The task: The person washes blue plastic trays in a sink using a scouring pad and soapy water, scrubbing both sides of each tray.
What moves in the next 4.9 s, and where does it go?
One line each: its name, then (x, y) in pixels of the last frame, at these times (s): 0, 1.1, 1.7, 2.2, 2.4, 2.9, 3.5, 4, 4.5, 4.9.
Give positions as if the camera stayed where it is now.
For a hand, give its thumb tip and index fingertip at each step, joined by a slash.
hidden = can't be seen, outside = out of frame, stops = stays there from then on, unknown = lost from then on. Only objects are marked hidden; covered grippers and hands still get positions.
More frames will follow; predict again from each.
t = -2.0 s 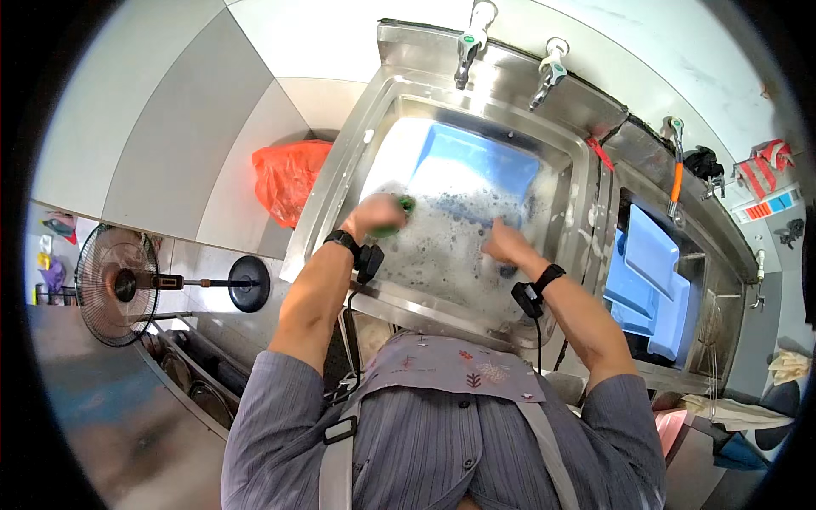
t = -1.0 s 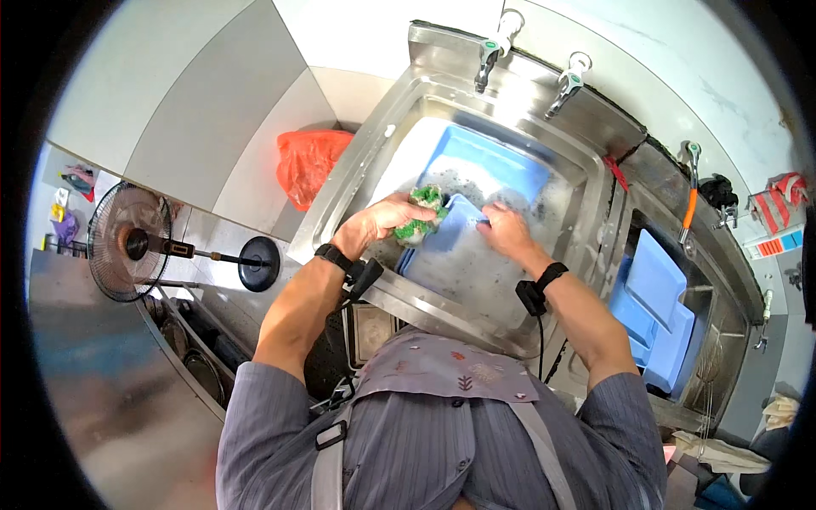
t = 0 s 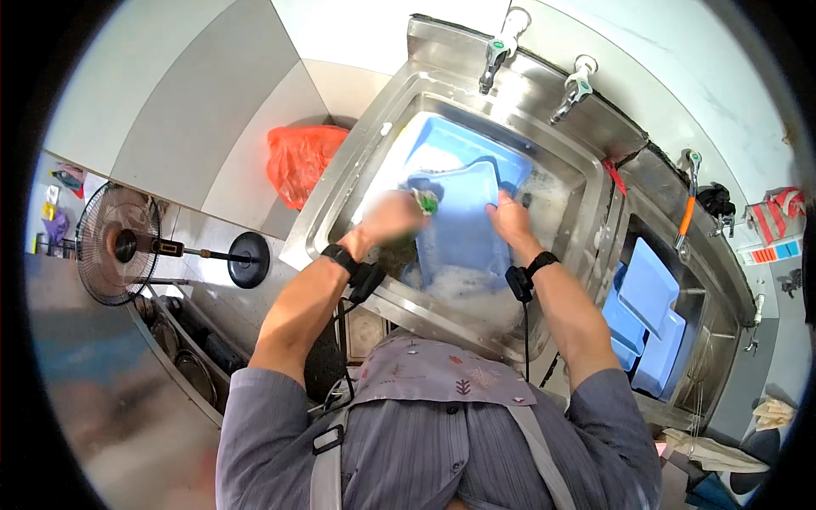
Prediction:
green scouring cloth: (425, 203) (430, 252) (467, 238) (448, 219) (443, 206) (424, 187) (441, 209) (429, 166) (474, 211) (451, 184)
blue plastic tray: (459, 222) (448, 226) (453, 226) (481, 246) (482, 248) (473, 220) (472, 179) (447, 203) (458, 184) (458, 182)
left hand: (427, 219)/(413, 206) (415, 265)/(413, 255) (459, 233)/(462, 224) (441, 211)/(447, 205) (437, 207)/(445, 199) (424, 189)/(427, 178) (448, 204)/(442, 200) (418, 161)/(404, 153) (462, 219)/(466, 185) (438, 181)/(441, 162)
right hand: (489, 205)/(501, 202) (472, 213)/(472, 210) (470, 225)/(470, 222) (491, 228)/(492, 230) (496, 225)/(500, 229) (509, 212)/(517, 217) (508, 184)/(509, 188) (481, 198)/(483, 196) (497, 190)/(494, 188) (489, 178)/(488, 186)

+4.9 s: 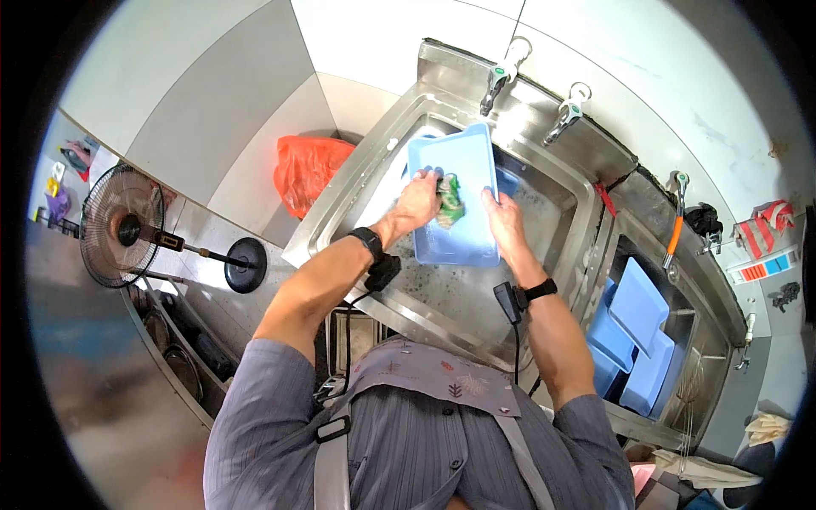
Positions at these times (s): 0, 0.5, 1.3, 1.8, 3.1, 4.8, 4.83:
green scouring cloth: (447, 200) (479, 254) (408, 235) (412, 215) (381, 230) (436, 179) (440, 182)
blue plastic tray: (454, 198) (468, 192) (450, 247) (464, 241) stops
left hand: (435, 196)/(439, 179) (468, 253)/(487, 238) (396, 225)/(396, 222) (424, 196)/(430, 199) (380, 221)/(373, 215) (434, 185)/(433, 178) (435, 188)/(434, 180)
right hand: (483, 195)/(482, 203) (505, 184)/(497, 197) (460, 237)/(468, 234) (479, 218)/(478, 219) (480, 228)/(500, 221) (488, 210)/(489, 223) (484, 210)/(484, 223)

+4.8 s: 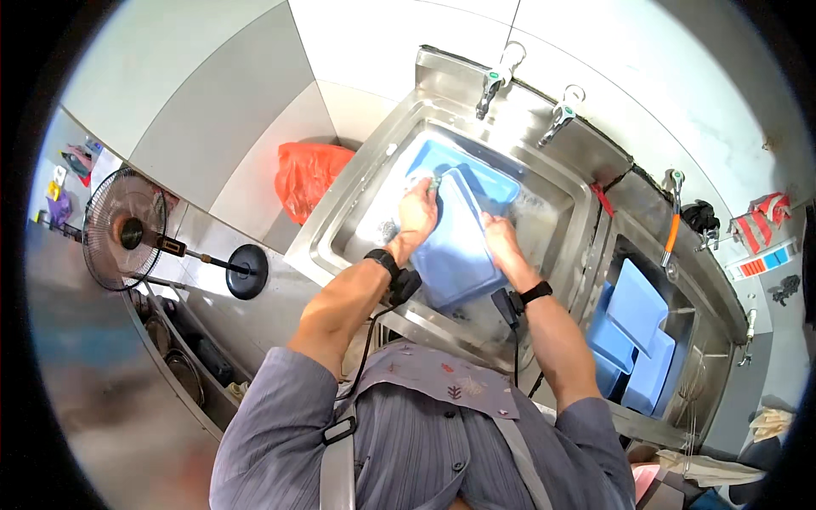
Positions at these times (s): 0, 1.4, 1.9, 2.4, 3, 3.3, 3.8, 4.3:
green scouring cloth: (433, 186) (480, 257) (446, 177) (428, 229) (460, 253) (411, 247) (371, 228) (367, 242)
blue plastic tray: (456, 241) (472, 194) (450, 234) (481, 211) (497, 195) (477, 228) (443, 256) (475, 262)
left hand: (429, 192)/(427, 185) (454, 283)/(470, 276) (446, 189)/(433, 174) (438, 220)/(425, 220) (472, 253)/(461, 247) (407, 226)/(403, 215) (370, 216)/(367, 209) (372, 232)/(368, 226)
right hand: (477, 213)/(478, 225) (511, 184)/(498, 189) (488, 206)/(473, 212) (522, 191)/(503, 194) (540, 194)/(520, 189) (497, 198)/(487, 209) (436, 286)/(447, 281) (449, 309)/(449, 307)

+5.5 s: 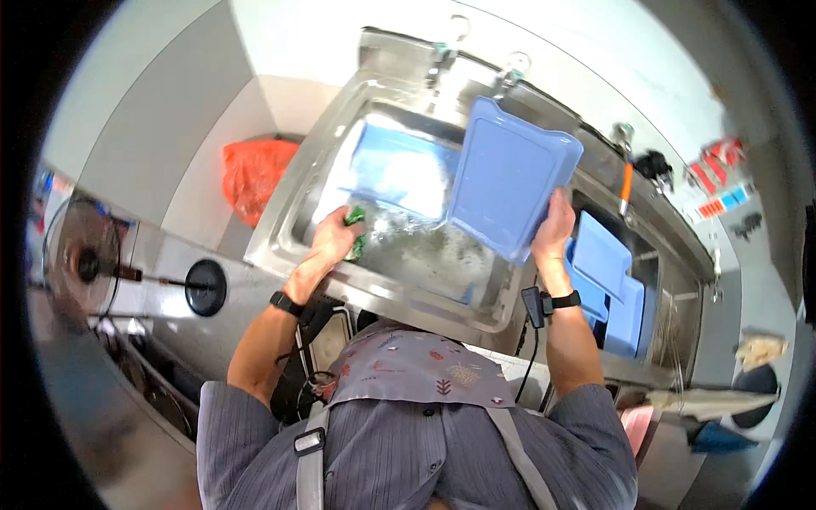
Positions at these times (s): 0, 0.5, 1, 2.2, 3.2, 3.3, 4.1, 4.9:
blue plastic tray: (511, 180) (523, 198) (588, 200) (613, 276) stops
blue plastic tray: hidden hidden hidden hidden (454, 255) (454, 254) (423, 174) (418, 178)
right hand: (545, 190)/(531, 191) (534, 220)/(533, 223) (586, 235)/(591, 250) (452, 253)/(460, 255) (475, 210)/(474, 212) (475, 208)/(473, 209) (467, 156)/(470, 154) (451, 155)/(456, 151)

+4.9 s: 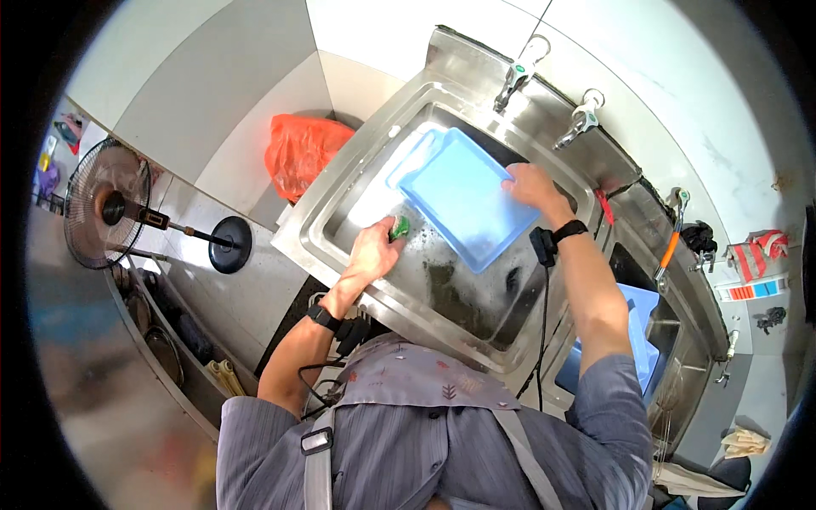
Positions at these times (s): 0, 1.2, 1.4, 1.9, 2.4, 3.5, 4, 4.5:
green scouring cloth: (399, 228) (384, 222) (388, 209) (462, 203) (453, 194) (467, 202) (481, 208) (472, 233)
blue plastic tray: (468, 198) (449, 248) (457, 233) (446, 213) (443, 208) (448, 227) (459, 226) (454, 220)
left hand: (400, 240)/(395, 233) (394, 217)/(385, 213) (396, 200)/(389, 201) (475, 209)/(464, 200) (412, 180)/(423, 185) (416, 190)/(410, 200) (431, 188)/(432, 198) (426, 179)/(429, 191)
right hand: (506, 183)/(512, 179) (473, 223)/(479, 221) (489, 216)/(498, 217) (486, 212)/(490, 219) (480, 208)/(490, 200) (467, 175)/(469, 164) (501, 177)/(503, 175) (476, 208)/(478, 196)

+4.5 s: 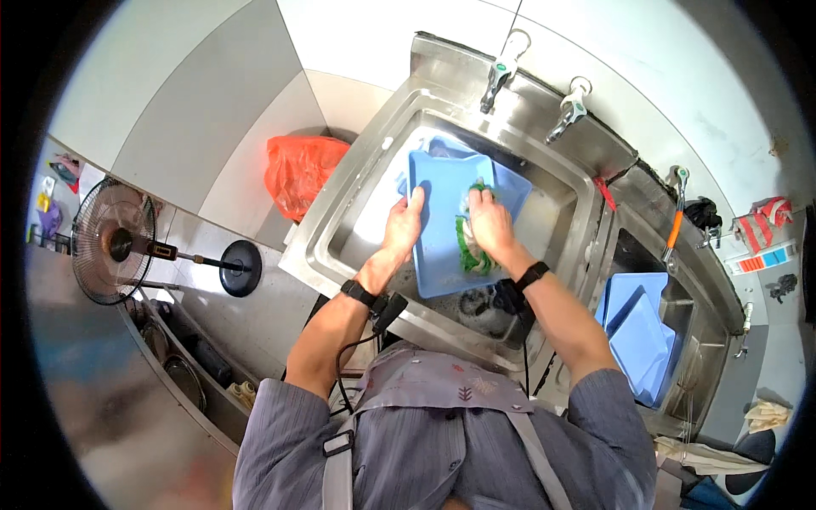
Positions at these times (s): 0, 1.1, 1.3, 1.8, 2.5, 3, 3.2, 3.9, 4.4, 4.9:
green scouring cloth: (474, 235) (462, 219) (469, 228) (441, 245) (471, 211) (467, 230) (455, 240) (469, 208) (446, 234) (448, 170)
blue plastic tray: (454, 224) (439, 208) (436, 204) (427, 196) (440, 208) (425, 195) (422, 195) (422, 192) (421, 196) (441, 210)
left hand: (421, 187)/(426, 198) (397, 176)/(402, 183) (395, 178)/(397, 189) (383, 177)/(390, 182) (400, 182)/(402, 188) (391, 177)/(395, 183) (387, 177)/(391, 182) (391, 179)/(391, 176) (383, 180)/(387, 183) (401, 183)/(407, 188)
right hand: (476, 209)/(476, 196) (466, 231)/(454, 215) (453, 244)/(452, 223) (442, 263)/(430, 254) (465, 188)/(469, 182) (472, 236)/(474, 233) (462, 242)/(454, 238) (480, 216)/(465, 196) (449, 251)/(439, 234) (457, 204)/(439, 183)

